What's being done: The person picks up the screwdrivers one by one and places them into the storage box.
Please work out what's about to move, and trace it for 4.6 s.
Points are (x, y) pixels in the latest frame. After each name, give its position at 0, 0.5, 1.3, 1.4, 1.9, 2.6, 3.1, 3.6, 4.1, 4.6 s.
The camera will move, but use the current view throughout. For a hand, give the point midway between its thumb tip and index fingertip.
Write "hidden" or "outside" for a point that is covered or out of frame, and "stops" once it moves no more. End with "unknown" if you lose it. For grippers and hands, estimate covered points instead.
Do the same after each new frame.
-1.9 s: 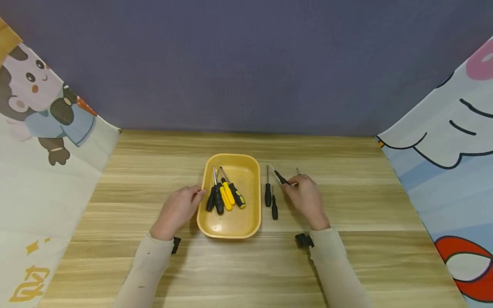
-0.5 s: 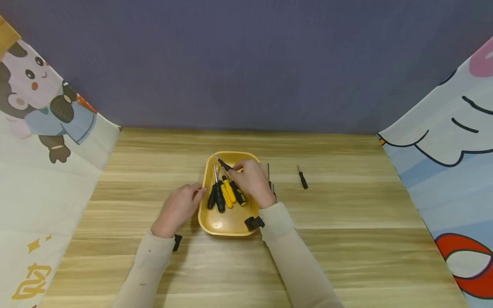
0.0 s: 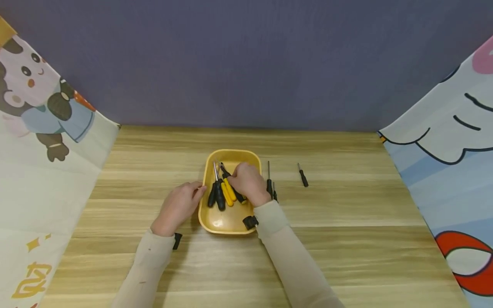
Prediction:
short black screwdriver: (274, 192) (274, 192) (274, 192) (274, 192) (274, 192) (274, 197) (277, 191) (266, 174) (239, 163) (225, 173)
right hand: (234, 183) (229, 177) (270, 177) (274, 181) (279, 203) (279, 208) (283, 202) (271, 185) (244, 175) (233, 183)

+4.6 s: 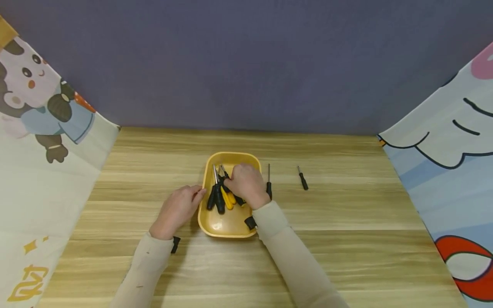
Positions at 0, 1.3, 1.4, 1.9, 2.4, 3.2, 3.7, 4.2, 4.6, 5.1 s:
long-shaft black screwdriver: (269, 186) (269, 186) (269, 186) (269, 186) (269, 186) (268, 187) (269, 185) (272, 178) (264, 172) (242, 171)
right hand: (233, 186) (240, 175) (245, 175) (266, 178) (272, 191) (273, 196) (276, 195) (280, 189) (270, 177) (249, 179)

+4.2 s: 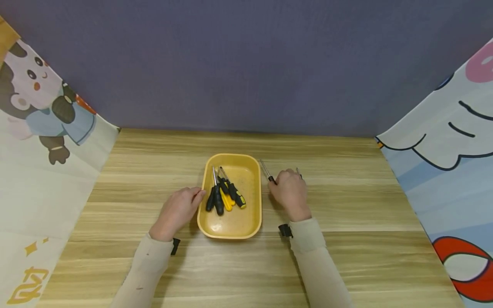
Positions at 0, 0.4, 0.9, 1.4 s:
long-shaft black screwdriver: (271, 179) (263, 172) (242, 170) (224, 186)
right hand: (279, 190) (269, 178) (248, 180) (231, 191)

